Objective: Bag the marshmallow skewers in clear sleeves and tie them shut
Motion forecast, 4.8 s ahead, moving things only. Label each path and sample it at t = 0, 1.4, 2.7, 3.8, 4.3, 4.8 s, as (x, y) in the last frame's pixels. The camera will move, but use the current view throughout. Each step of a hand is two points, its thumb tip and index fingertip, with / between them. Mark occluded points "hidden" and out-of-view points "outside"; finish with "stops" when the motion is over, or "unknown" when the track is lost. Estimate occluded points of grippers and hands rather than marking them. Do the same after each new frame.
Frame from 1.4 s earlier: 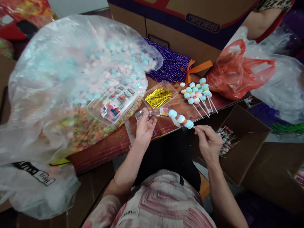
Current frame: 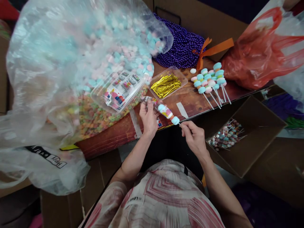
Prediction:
marshmallow skewer with blue ends: (169, 114) (163, 109) (136, 96) (141, 91) (142, 91) (144, 90)
clear printed sleeve: (156, 105) (159, 104) (135, 93) (141, 88) (142, 88) (144, 87)
gold twist tie: hidden hidden hidden hidden (159, 90) (147, 95)
left hand: (151, 97)/(152, 101) (166, 103)/(168, 108) (147, 107)/(148, 105) (145, 103)/(144, 108) (144, 103)/(140, 105) (146, 102)/(142, 105)
right hand: (182, 125)/(180, 129) (171, 121)/(170, 127) (153, 111)/(156, 121) (160, 89)/(160, 90) (159, 86)/(156, 82) (150, 94)/(148, 96)

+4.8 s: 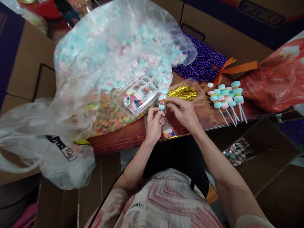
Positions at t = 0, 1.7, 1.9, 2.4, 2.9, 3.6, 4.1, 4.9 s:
marshmallow skewer with blue ends: (163, 98) (189, 114) (182, 108) (190, 109) (205, 129) hidden hidden hidden
clear printed sleeve: (163, 96) (190, 113) (183, 105) (191, 106) (205, 128) hidden hidden hidden
gold twist tie: (166, 104) (181, 125) (181, 124) (187, 124) (203, 136) hidden hidden hidden
clear printed sleeve: (167, 128) (167, 128) (167, 128) (167, 128) (167, 128) (165, 123) (186, 127) (185, 124)
left hand: (164, 110)/(159, 112) (183, 123)/(178, 122) (183, 120)/(177, 121) (190, 123)/(186, 124) (204, 132)/(201, 143) (164, 125)/(163, 127) (181, 127)/(175, 130) (185, 121)/(181, 122)
right hand: (169, 103)/(166, 105) (182, 123)/(183, 126) (185, 125)/(181, 125) (190, 126)/(186, 129) (207, 139)/(204, 140) (224, 144)/(222, 143) (185, 130)/(184, 132) (194, 127)/(192, 138)

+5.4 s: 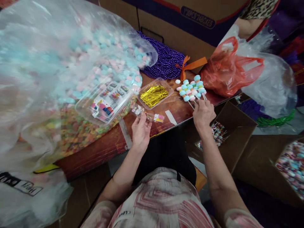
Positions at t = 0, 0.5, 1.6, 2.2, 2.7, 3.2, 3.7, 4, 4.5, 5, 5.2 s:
clear printed sleeve: (149, 115) (145, 113) (147, 114) (145, 112) (142, 112) (143, 111) (148, 112) (146, 110) (142, 112) stops
marshmallow skewer with pink-white end: (190, 87) (180, 102) (162, 124) (155, 126) (154, 125) (153, 122) (155, 121) (153, 120) (150, 119) stops
left hand: (146, 110)/(144, 115) (139, 108)/(141, 112) (147, 111)/(145, 111) (148, 112)/(151, 114) (146, 112)/(148, 113) (153, 115)/(154, 118) (159, 119)/(160, 121) (150, 115)/(153, 116) stops
right hand: (196, 104)/(194, 104) (187, 116)/(185, 117) (175, 134)/(173, 134) (165, 138)/(163, 141) (164, 137)/(162, 140) (163, 134)/(160, 137) (163, 132)/(160, 135) (161, 131)/(159, 134) (160, 130)/(156, 131) (160, 129)/(156, 130) (159, 129)/(155, 128)

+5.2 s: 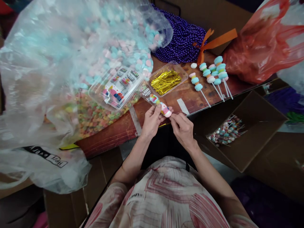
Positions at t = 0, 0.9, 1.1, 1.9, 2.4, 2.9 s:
left hand: (161, 101)/(164, 106) (154, 100)/(160, 101) (154, 100)/(158, 101) (155, 102)/(160, 101) (155, 102)/(157, 104) (162, 103)/(165, 106)
right hand: (171, 117)/(166, 117) (167, 118)/(164, 112) (166, 119)/(161, 114) (166, 121)/(161, 114) (165, 122)/(160, 115) (170, 118)/(166, 112)

